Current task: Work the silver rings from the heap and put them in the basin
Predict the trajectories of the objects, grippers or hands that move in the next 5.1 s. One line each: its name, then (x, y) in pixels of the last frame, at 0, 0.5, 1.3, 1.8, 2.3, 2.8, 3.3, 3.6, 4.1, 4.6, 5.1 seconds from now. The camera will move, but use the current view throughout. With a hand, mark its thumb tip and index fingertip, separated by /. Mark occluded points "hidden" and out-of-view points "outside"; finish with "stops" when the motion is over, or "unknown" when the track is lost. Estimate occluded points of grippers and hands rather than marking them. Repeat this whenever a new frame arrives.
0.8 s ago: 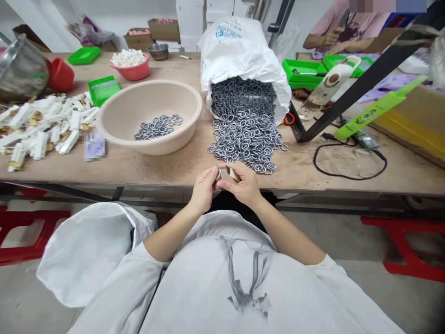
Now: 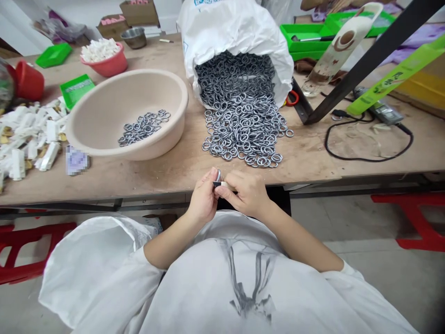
small craft knife with pale handle: (222, 184) (242, 156) (232, 168) (223, 177) (231, 155) (234, 149) (224, 168) (219, 177) (219, 169) (231, 156) (231, 166)
bunch of silver rings: (218, 176) (215, 178) (220, 168) (217, 172) (212, 175) (206, 181) (215, 178) (212, 176) (210, 179) (203, 180) (205, 185)
left hand: (218, 166)/(214, 183) (217, 170)/(216, 188) (222, 164)/(220, 176) (220, 165)/(216, 180) (216, 170)/(215, 182) (212, 163)/(212, 167) (220, 168)/(217, 181) (215, 164)/(212, 181) (214, 171)/(210, 187) (207, 169)/(205, 182) (206, 165)/(215, 170)
right hand: (217, 188)/(227, 192) (235, 155)/(240, 166) (217, 175)/(221, 170) (218, 179)/(228, 186) (224, 156)/(229, 158) (223, 152)/(225, 156) (219, 169)/(217, 168) (215, 180)/(219, 186) (217, 168)/(223, 179) (221, 160)/(226, 162) (220, 163)/(219, 169)

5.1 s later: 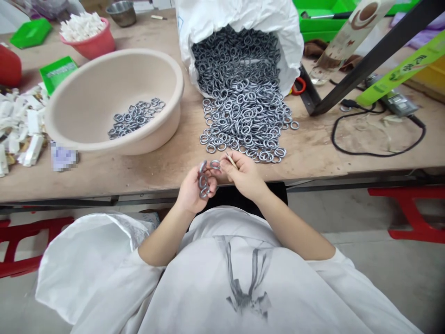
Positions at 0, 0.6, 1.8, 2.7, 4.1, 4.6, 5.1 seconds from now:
small craft knife with pale handle: (232, 161) (234, 171) (229, 165) (239, 153) (238, 150) (245, 151) (236, 156)
bunch of silver rings: (204, 182) (215, 183) (219, 180) (123, 87) hidden hidden hidden
bunch of silver rings: hidden hidden hidden hidden (201, 144) (213, 155) (222, 166)
silver ring: hidden hidden hidden hidden (208, 166) (228, 157) (223, 168)
left hand: (205, 161)/(214, 166) (217, 161)/(220, 171) (221, 167)/(218, 181) (115, 80)/(129, 93) (210, 148)/(207, 143) (223, 156)/(213, 158) (227, 166)/(227, 155)
right hand: (220, 159)/(219, 165) (223, 171)/(221, 171) (222, 169)/(221, 170) (235, 151)/(241, 167) (228, 150)/(229, 152) (234, 150)/(233, 158) (225, 157)/(229, 171)

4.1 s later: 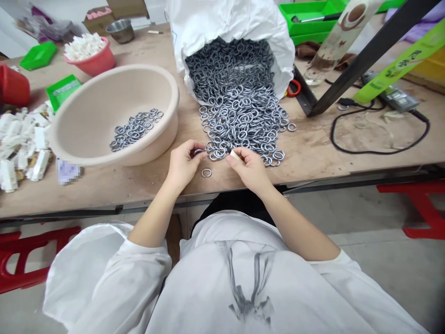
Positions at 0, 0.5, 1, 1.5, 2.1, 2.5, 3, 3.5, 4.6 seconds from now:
small craft knife with pale handle: (235, 156) (242, 157) (232, 163) (234, 164) (221, 179) (222, 181) (235, 171) (233, 172) (207, 173)
bunch of silver rings: (199, 151) (210, 162) (219, 172) (210, 170) (210, 171) (213, 173) (217, 176) (219, 177) (160, 170)
silver ring: (207, 173) (225, 163) (221, 174) (211, 171) (212, 171) (214, 173) (218, 177) hidden hidden
left hand: (207, 155)/(205, 150) (220, 163)/(211, 165) (224, 173)/(224, 161) (210, 163)/(212, 176) (216, 167)/(213, 178) (218, 168)/(216, 179) (220, 171)/(219, 182) (225, 175)/(225, 177) (166, 164)/(168, 161)
right hand: (225, 156)/(227, 158) (229, 157)/(230, 164) (221, 165)/(227, 177) (226, 168)/(226, 176) (216, 183)/(229, 189) (216, 185)/(231, 192) (223, 178)/(221, 166) (217, 181)/(218, 174) (203, 179)/(205, 171)

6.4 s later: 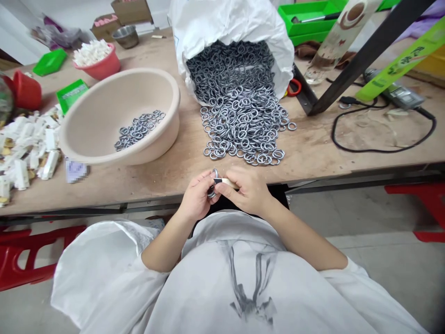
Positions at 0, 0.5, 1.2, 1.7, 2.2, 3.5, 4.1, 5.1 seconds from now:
small craft knife with pale handle: (224, 181) (222, 184) (240, 155) (240, 157) (239, 156) (234, 167) (227, 181) (230, 165)
left hand: (221, 174)/(215, 184) (221, 178)/(213, 186) (145, 129)/(147, 111) (186, 164)/(188, 156) (146, 141)/(153, 131) (224, 180)/(225, 182) (221, 185)/(220, 186) (219, 166)/(216, 168)
right hand: (216, 186)/(234, 192) (213, 188)/(232, 196) (232, 153)/(244, 170) (232, 157)/(246, 171) (232, 159)/(246, 172) (219, 174)/(222, 174) (222, 183)/(241, 192) (212, 173)/(222, 174)

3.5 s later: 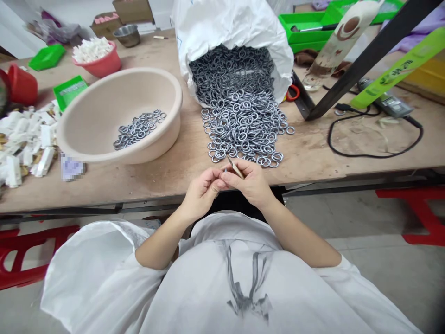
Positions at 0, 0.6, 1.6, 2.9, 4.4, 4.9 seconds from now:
small craft knife with pale handle: (235, 168) (227, 182) (231, 166) (224, 179) (237, 167) (221, 184)
bunch of silver rings: (222, 173) (221, 176) (215, 172) (215, 176) stops
left hand: (225, 181)/(226, 183) (222, 186)/(220, 187) (221, 167)/(216, 169) (219, 175)/(216, 176) (222, 174)/(216, 186) (220, 175)/(214, 187)
right hand: (220, 174)/(222, 174) (223, 183)/(241, 193) (213, 173)/(222, 175) (218, 177)/(234, 186) (223, 172)/(225, 180) (216, 184)/(235, 192)

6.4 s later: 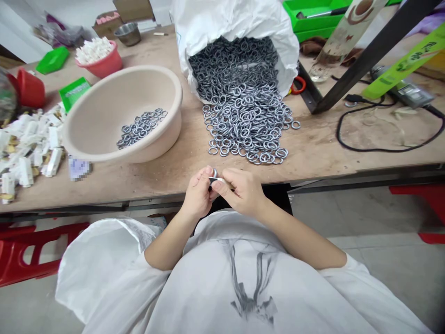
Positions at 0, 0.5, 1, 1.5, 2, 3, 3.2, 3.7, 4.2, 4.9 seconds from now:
small craft knife with pale handle: (218, 180) (220, 168) (214, 148) (221, 160) (225, 165) (222, 148) (228, 154) (228, 167) (223, 165) (228, 157)
bunch of silver rings: (213, 175) (215, 185) (195, 181) (207, 180) (215, 185) (197, 184) (201, 181) (213, 182) (215, 186) (203, 179)
silver ring: hidden hidden hidden hidden hidden (213, 144) (215, 156) (215, 174) (217, 182) (203, 178)
silver ring: hidden hidden hidden hidden hidden hidden hidden (222, 148) (222, 148) (217, 167)
left hand: (215, 164)/(211, 181) (217, 174)/(214, 189) (197, 169)/(198, 183) (207, 163)/(212, 170) (221, 168)/(218, 180) (204, 172)/(206, 167) (204, 162)/(208, 170) (216, 165)/(215, 179) (220, 172)/(216, 188) (207, 164)/(208, 169)
right hand: (212, 182)/(231, 192) (217, 170)/(233, 182) (208, 154)/(212, 154) (209, 159)/(213, 169) (217, 166)/(218, 170) (221, 150)/(224, 150) (215, 155)/(219, 160) (217, 172)/(225, 170) (220, 167)/(230, 178) (218, 158)/(222, 167)

